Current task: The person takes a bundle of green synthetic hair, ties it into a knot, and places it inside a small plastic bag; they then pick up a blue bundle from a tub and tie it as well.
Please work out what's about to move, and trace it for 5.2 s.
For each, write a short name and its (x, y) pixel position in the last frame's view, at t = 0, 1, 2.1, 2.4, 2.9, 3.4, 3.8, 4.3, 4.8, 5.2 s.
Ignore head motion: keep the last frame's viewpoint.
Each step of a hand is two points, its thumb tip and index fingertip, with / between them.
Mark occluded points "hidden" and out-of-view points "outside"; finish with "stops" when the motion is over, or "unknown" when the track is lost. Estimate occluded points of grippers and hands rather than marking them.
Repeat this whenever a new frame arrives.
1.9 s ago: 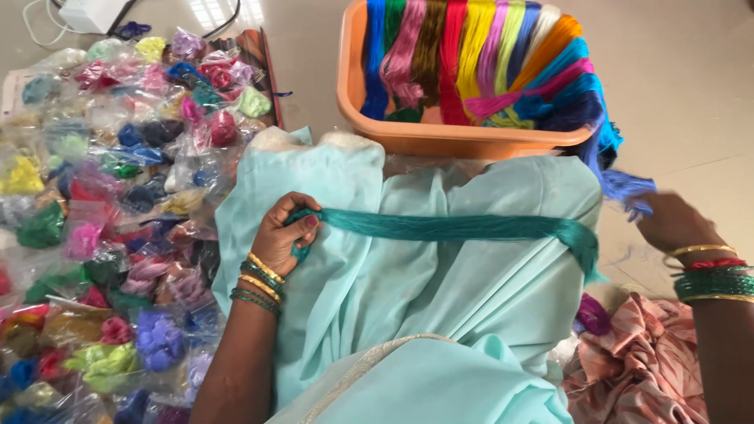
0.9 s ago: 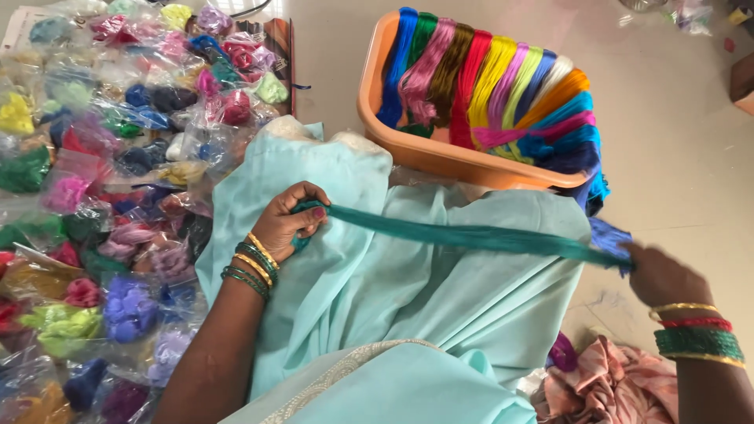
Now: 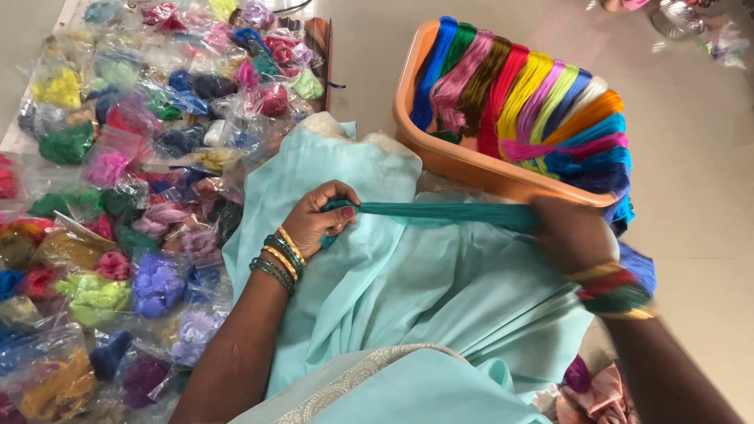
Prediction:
teal-green synthetic hair bundle: (471, 213) (498, 234) (492, 247) (478, 218) (478, 242) (515, 240) (490, 253) (442, 238) (471, 228) (472, 253)
right hand: (541, 228)/(532, 209) (392, 226)/(375, 207) (377, 231)/(367, 188) (538, 230)/(520, 220) (612, 225)/(597, 200) (450, 210)/(432, 196) (655, 301)/(655, 284) (425, 206)/(422, 174) (588, 242)/(576, 223) (648, 273)/(643, 250)

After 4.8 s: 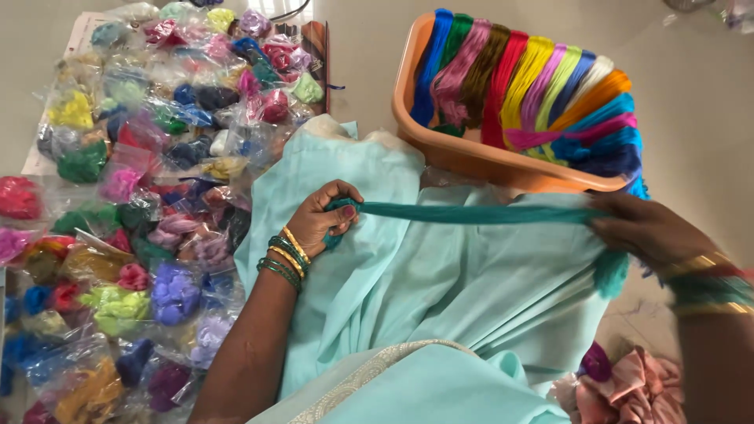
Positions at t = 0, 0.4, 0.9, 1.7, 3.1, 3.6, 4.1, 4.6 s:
teal-green synthetic hair bundle: (477, 214) (479, 239) (489, 232) (480, 233) (480, 234) (459, 227) (490, 227) (501, 241)
orange plastic tub of colourful hair bundles: (512, 104) (512, 104) (512, 104) (512, 104) (528, 97) (473, 89) (513, 87) (513, 87)
right hand: (598, 222)/(586, 202) (664, 249)/(657, 226) (396, 200)/(383, 187) (614, 223)/(624, 172) (481, 166)/(487, 127) (403, 149)/(399, 144) (378, 238)/(376, 180) (669, 288)/(654, 284)

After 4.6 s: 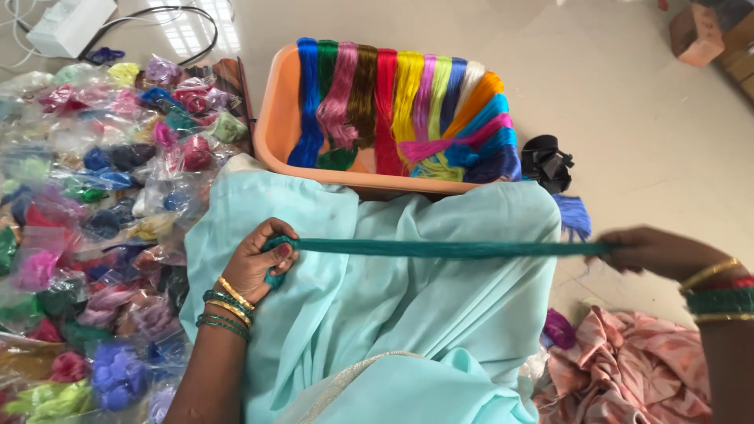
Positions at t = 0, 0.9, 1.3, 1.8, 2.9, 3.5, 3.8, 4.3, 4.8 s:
teal-green synthetic hair bundle: (442, 250) (411, 231) (417, 250) (430, 242) (429, 256) (434, 256) (424, 258) (388, 242) (412, 250)
right hand: (603, 262)/(591, 259) (478, 234)/(467, 233) (589, 245)/(587, 239) (315, 260)/(301, 218) (296, 272)/(281, 219) (602, 266)/(588, 261) (519, 213)/(509, 185) (411, 251)/(403, 250) (611, 262)/(605, 237)

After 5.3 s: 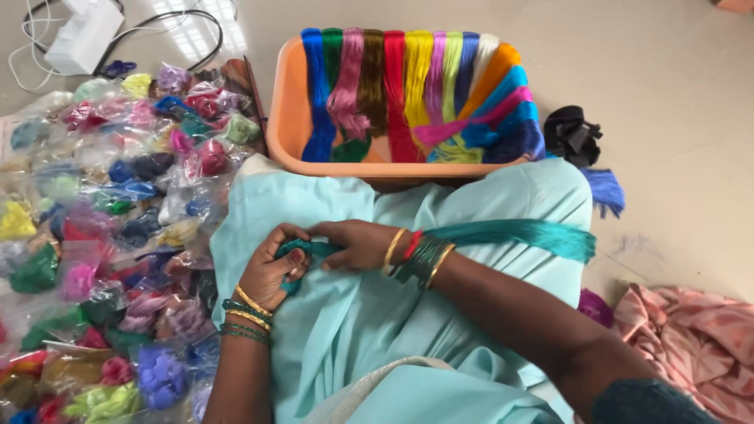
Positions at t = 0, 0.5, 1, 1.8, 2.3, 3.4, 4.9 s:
teal-green synthetic hair bundle: (448, 234) (450, 234) (431, 248) (452, 242) (432, 248) (435, 251) (418, 220)
right hand: (333, 267)/(317, 230) (638, 228)/(626, 239) (468, 202)/(468, 166) (639, 230)/(623, 212) (428, 214)/(427, 175) (464, 205)/(456, 176) (463, 223)/(449, 208)

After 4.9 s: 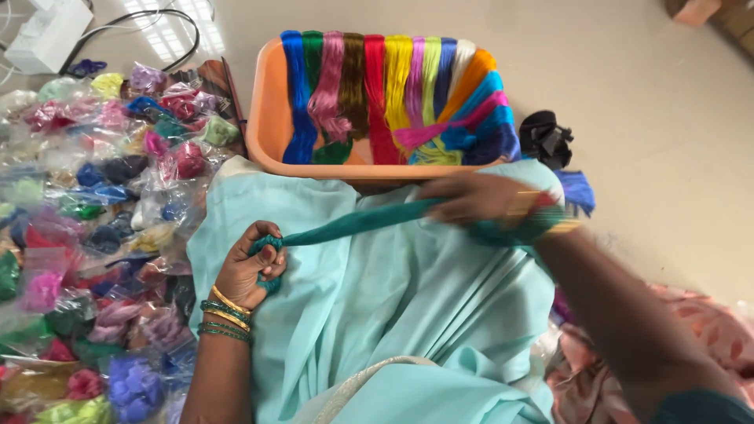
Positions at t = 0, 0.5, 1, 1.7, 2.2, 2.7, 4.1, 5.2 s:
teal-green synthetic hair bundle: (389, 216) (413, 240) (422, 226) (408, 237) (432, 230) (411, 246) (494, 191) (453, 311)
left hand: (268, 247)/(276, 237) (271, 245)/(278, 234) (268, 241)/(276, 231) (267, 245)/(277, 236) (269, 247)/(277, 238) (279, 249)/(284, 238) (323, 272)/(332, 286) (317, 254)/(334, 258)
right hand: (433, 218)/(419, 204) (591, 196)/(575, 170) (326, 223)/(313, 216) (602, 229)/(581, 187) (316, 253)/(299, 233) (579, 256)/(567, 254) unknown

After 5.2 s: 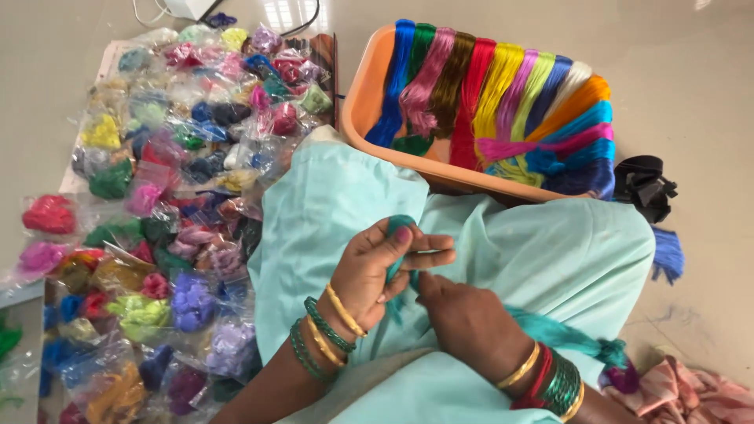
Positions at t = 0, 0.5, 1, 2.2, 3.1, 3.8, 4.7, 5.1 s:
teal-green synthetic hair bundle: (518, 322) (430, 286) (409, 291) (418, 298) (422, 291) (424, 272) (450, 260) (442, 283)
left hand: (401, 227)/(414, 236) (431, 283)/(445, 289) (402, 239)/(441, 278) (423, 264)/(423, 248) (423, 265)/(422, 238) (420, 261)/(419, 226) (436, 286)/(424, 263) (429, 290)/(429, 277)
right hand: (427, 304)/(432, 292) (439, 290)/(418, 247) (439, 282)/(418, 259) (445, 297)/(421, 278) (430, 283)/(433, 267) (431, 275)/(434, 249) (455, 259)/(464, 243) (442, 277)/(447, 260)

